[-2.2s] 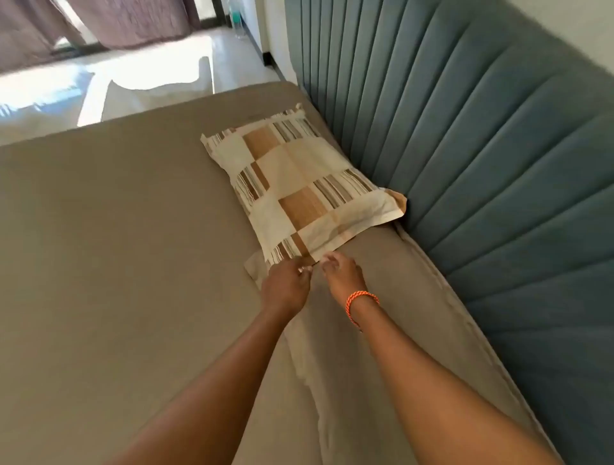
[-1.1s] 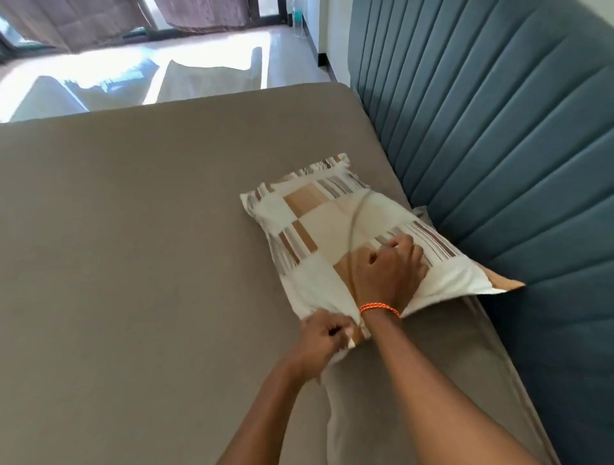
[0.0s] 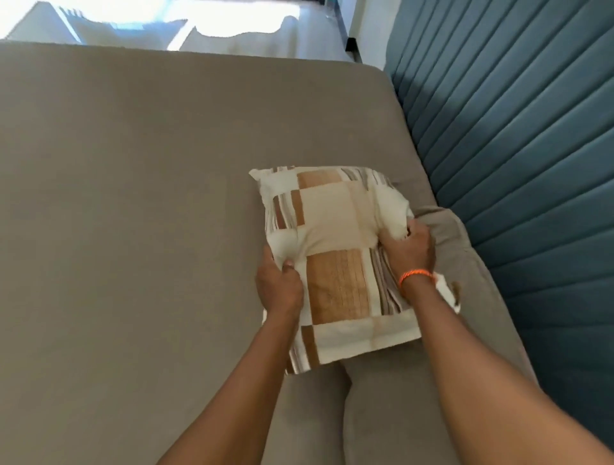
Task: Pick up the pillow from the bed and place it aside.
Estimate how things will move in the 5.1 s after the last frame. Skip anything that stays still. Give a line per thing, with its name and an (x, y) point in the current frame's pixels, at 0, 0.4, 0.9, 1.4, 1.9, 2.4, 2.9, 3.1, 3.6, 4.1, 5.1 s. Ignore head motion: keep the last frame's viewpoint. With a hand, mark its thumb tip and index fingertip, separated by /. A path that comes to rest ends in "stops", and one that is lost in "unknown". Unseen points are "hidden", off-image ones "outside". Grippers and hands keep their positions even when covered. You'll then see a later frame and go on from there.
cream and brown patterned pillow: (341, 251) (155, 257) outside outside outside stops
plain taupe pillow: (441, 369) (441, 369) (441, 369) (441, 369) (441, 369) (441, 369) (441, 369) (441, 369) (426, 370) (396, 375) outside
left hand: (286, 259)/(274, 242) (12, 268)/(4, 239) outside outside outside (5, 313)/(17, 293) (307, 336)/(315, 324) (381, 347)/(356, 327) (384, 353)/(355, 355) (368, 352)/(340, 342) outside
right hand: (378, 231)/(394, 241) (168, 248)/(181, 263) outside outside outside (31, 287)/(21, 285) (320, 310)/(312, 304) (418, 325)/(407, 317) (440, 359)/(503, 342) (457, 360)/(470, 361) outside

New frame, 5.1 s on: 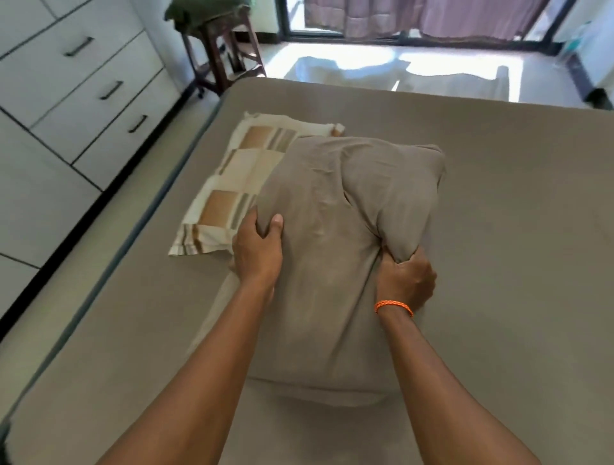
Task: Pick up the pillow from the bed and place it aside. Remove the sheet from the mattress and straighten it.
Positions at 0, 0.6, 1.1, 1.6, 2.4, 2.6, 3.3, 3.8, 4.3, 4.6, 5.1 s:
plain taupe pillow: (331, 264) (256, 271) stops
taupe bed sheet: (499, 259) (499, 259) (499, 259) (499, 259) (499, 259) (499, 259) (131, 433) (123, 443) (121, 440) (145, 435) (158, 423)
left hand: (274, 211)/(263, 204) (219, 291)/(207, 279) (243, 402)/(241, 384) outside/(121, 447) (2, 428)/(18, 411) outside (79, 364)/(80, 368) (36, 406)/(32, 383) (36, 381)/(43, 388) (75, 326)/(82, 332) (120, 320)/(126, 319)
right hand: (388, 251)/(399, 255) (279, 302)/(275, 285) (275, 416)/(266, 408) outside (10, 435)/(11, 438) (10, 432)/(6, 442) (97, 370)/(97, 374) (47, 397)/(79, 391) (76, 397)/(94, 379) (140, 333)/(142, 319) (141, 335)/(159, 317)

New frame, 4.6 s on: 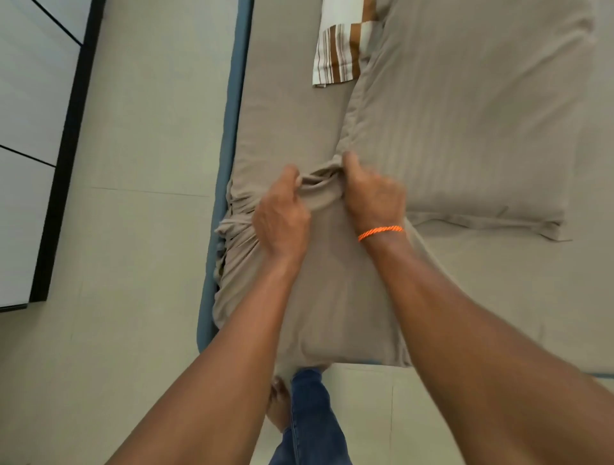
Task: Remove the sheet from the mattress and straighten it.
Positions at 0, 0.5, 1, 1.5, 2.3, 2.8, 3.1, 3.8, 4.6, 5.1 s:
taupe bed sheet: (489, 273) (501, 258) (440, 264) (468, 267) outside outside stops
left hand: (292, 177)/(297, 186) (343, 163)/(345, 163) (228, 231)/(212, 218) (285, 229)/(295, 249) (297, 241)/(309, 229) outside outside unknown
right hand: (363, 181)/(357, 163) (379, 179)/(404, 148) (243, 281)/(246, 241) (287, 245)/(291, 243) (339, 267)/(335, 254) (39, 242)/(8, 241) outside unknown

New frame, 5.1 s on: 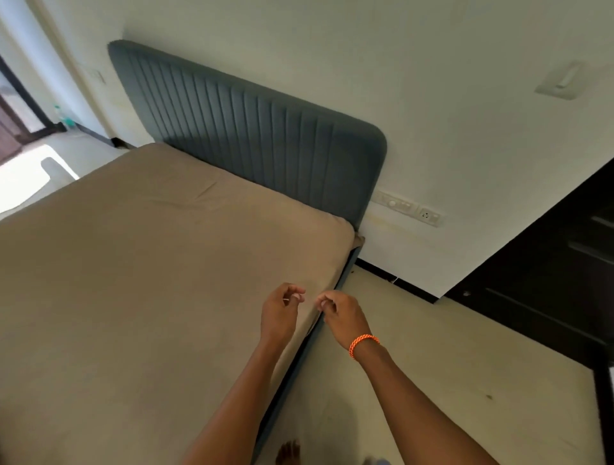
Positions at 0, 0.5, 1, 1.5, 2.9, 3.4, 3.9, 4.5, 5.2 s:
taupe bed sheet: (144, 297) (144, 297) (144, 297) (144, 297) (264, 229) (256, 230) (239, 229) (248, 230) (243, 238)
left hand: (293, 297)/(305, 295) (322, 221)/(330, 217) (326, 224)/(332, 221) (334, 239)/(327, 228) (331, 222)/(321, 223) (301, 222)/(302, 218) (282, 224)/(282, 218) (305, 227)/(307, 235) (304, 223)/(298, 222)
right hand: (328, 302)/(316, 310) (341, 234)/(334, 235) (339, 219)/(334, 218) (337, 225)/(340, 221) (331, 231)/(338, 224) (316, 211)/(317, 214) (295, 208)/(294, 211) (315, 214)/(312, 218) (318, 210)/(326, 212)

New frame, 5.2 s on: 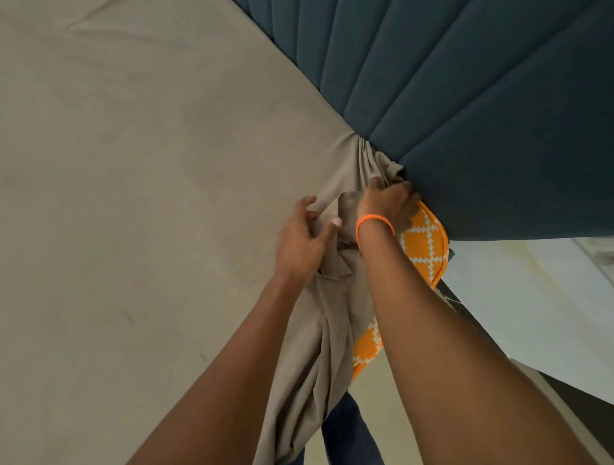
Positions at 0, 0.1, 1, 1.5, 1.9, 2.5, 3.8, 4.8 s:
taupe bed sheet: (153, 221) (152, 220) (107, 267) (82, 322) outside stops
left hand: (334, 220)/(319, 202) (340, 238)/(339, 224) (316, 284)/(320, 276) (303, 286)/(292, 263) (218, 463)/(232, 442) unknown
right hand: (384, 180)/(402, 188) (373, 163)/(378, 173) (351, 236)/(348, 222) (320, 331)/(318, 298) (314, 417)/(292, 400) unknown

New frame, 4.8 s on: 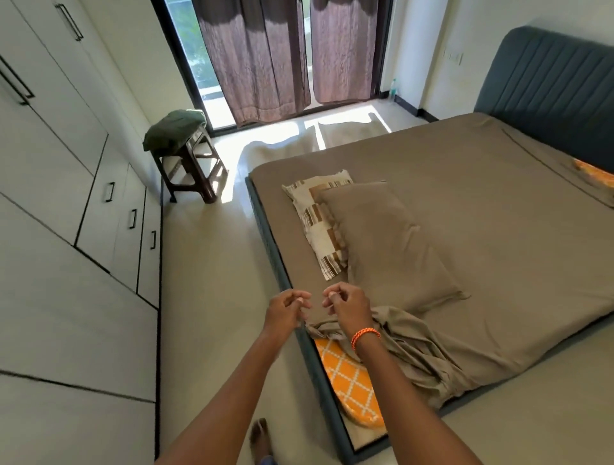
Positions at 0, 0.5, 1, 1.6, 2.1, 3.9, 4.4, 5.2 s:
taupe bed sheet: (470, 225) (470, 225) (470, 225) (470, 225) (470, 225) (301, 141) (309, 147) (310, 137)
left hand: (298, 302)/(309, 300) (188, 225)/(197, 222) (189, 160)/(195, 159) (213, 137)/(217, 136) (239, 156)/(242, 157) (282, 166)/(282, 165) (266, 166)/(267, 167) (271, 158)/(273, 162)
right hand: (336, 297)/(325, 298) (214, 216)/(204, 217) (203, 162)/(196, 160) (224, 145)/(218, 144) (245, 162)/(241, 161) unknown

